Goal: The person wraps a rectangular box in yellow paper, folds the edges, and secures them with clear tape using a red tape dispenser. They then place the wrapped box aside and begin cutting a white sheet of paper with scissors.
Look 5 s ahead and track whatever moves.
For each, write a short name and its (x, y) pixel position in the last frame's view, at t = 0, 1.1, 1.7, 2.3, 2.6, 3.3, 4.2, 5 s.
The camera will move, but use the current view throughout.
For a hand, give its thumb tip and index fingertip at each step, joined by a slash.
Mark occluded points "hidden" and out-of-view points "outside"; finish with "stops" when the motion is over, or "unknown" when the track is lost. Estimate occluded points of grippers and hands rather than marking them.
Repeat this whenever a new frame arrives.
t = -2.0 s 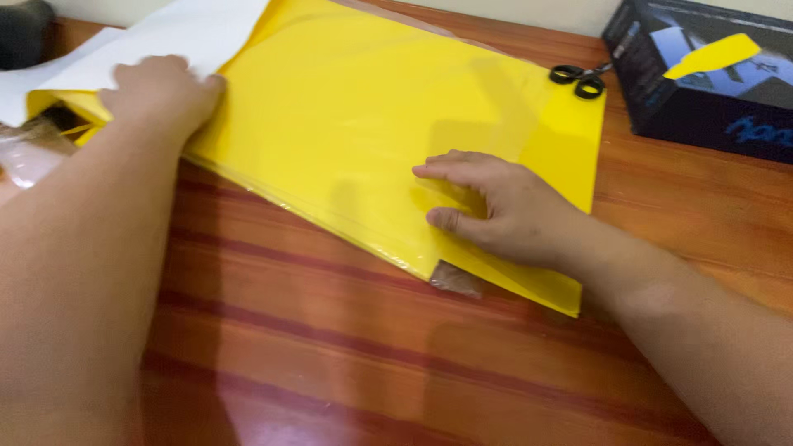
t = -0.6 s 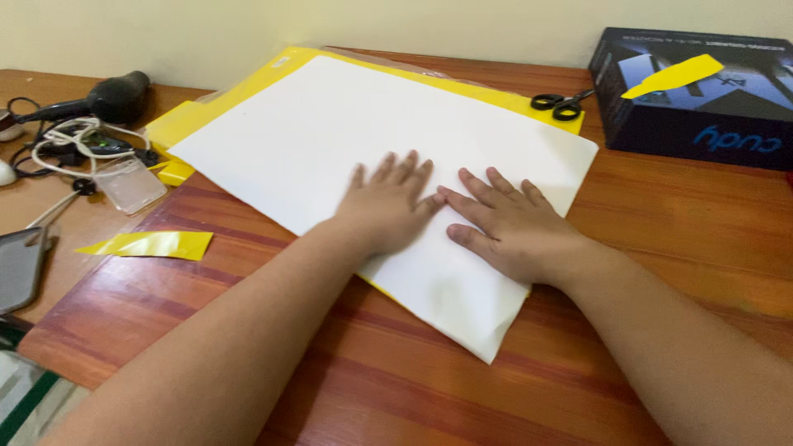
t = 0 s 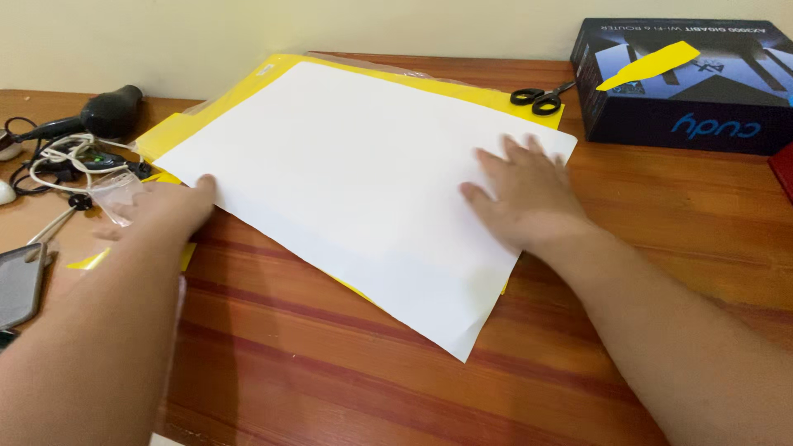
white sheet with yellow underside: (372, 173) (372, 173) (372, 173) (372, 173) (372, 173) (393, 188) (422, 185) (417, 222)
gray phone case: (15, 285) (15, 285) (15, 285) (19, 280) outside (472, 167) (423, 193) (445, 203)
left hand: (213, 180)/(143, 180) (69, 266)/(20, 273) (116, 322)/(58, 308) (61, 300)/(45, 293) (27, 239)/(16, 226) (424, 221)/(435, 200) (369, 213)/(375, 198) (404, 244)/(413, 230)
right hand: (456, 193)/(471, 151) (232, 341)/(196, 269) (224, 311)/(217, 238) (211, 315)/(209, 237) (233, 283)/(217, 198) (544, 308)/(512, 263) (628, 293)/(628, 280) (567, 299)/(538, 251)

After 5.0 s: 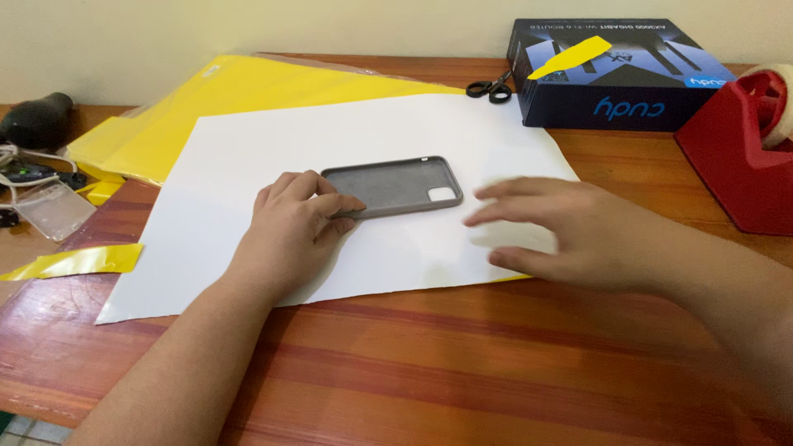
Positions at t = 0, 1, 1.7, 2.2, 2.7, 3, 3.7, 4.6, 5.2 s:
gray phone case: (390, 186) (376, 187) (376, 187) (376, 187) (390, 195) (355, 173) (341, 135) (535, 156) (557, 168)
black-handled scissors: (494, 87) (494, 87) (494, 87) (494, 87) (492, 92) (490, 95) (563, 183) (631, 153) (623, 158)
left hand: (352, 224)/(360, 211) (333, 205)/(287, 156) (247, 204)/(190, 189) (267, 201)/(233, 179) (350, 222)/(351, 216) (331, 212)/(328, 207) (318, 162)/(316, 165) (519, 173)/(497, 152) (536, 186)/(505, 162)
right hand: (497, 258)/(472, 221) (477, 242)/(469, 181) (501, 207)/(516, 169) (501, 216)/(504, 179) (481, 125)/(489, 93) (484, 118)/(499, 95) (559, 196)/(578, 170) (635, 148)/(623, 153) (631, 156)/(614, 156)

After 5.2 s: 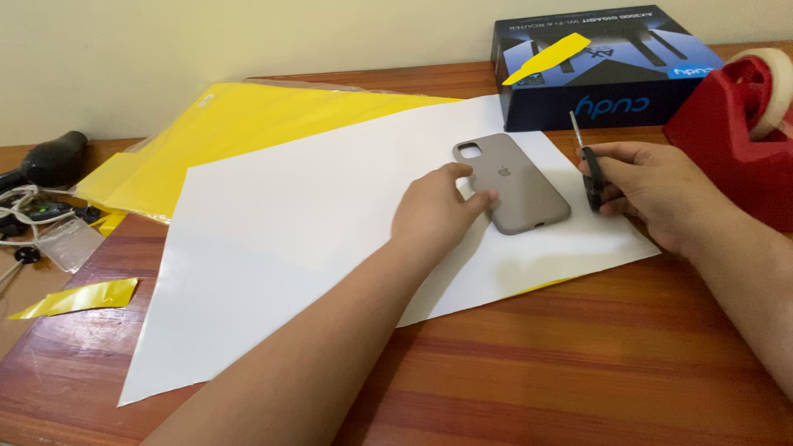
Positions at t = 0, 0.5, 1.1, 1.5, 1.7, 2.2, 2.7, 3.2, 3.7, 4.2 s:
white sheet with yellow underside: (359, 229) (359, 229) (339, 212) (348, 198) (349, 192) (350, 195) (344, 189) (346, 195) (342, 192) (340, 191)
gray phone case: (509, 181) (483, 195) stops
black-handled scissors: (587, 161) (550, 176) (439, 268) (437, 308) (399, 383) (413, 394) (425, 395) (389, 378) (356, 382) (358, 385)
left hand: (497, 198)/(468, 174) (435, 314)/(417, 244) (395, 313)/(389, 280) (385, 281)/(376, 281) (381, 262)/(370, 264) (397, 297)/(386, 287) (382, 252)/(374, 257) (388, 255)/(376, 262) (371, 261)/(371, 266) (369, 258)/(369, 261)
right hand: (595, 159)/(580, 159) (556, 169)/(545, 169) (459, 239)/(452, 232) (459, 261)/(447, 256) (436, 311)/(428, 305) (438, 314)/(434, 316) (469, 297)/(468, 342) (429, 289)/(434, 311) (388, 277)/(402, 310) (386, 291)/(397, 311)

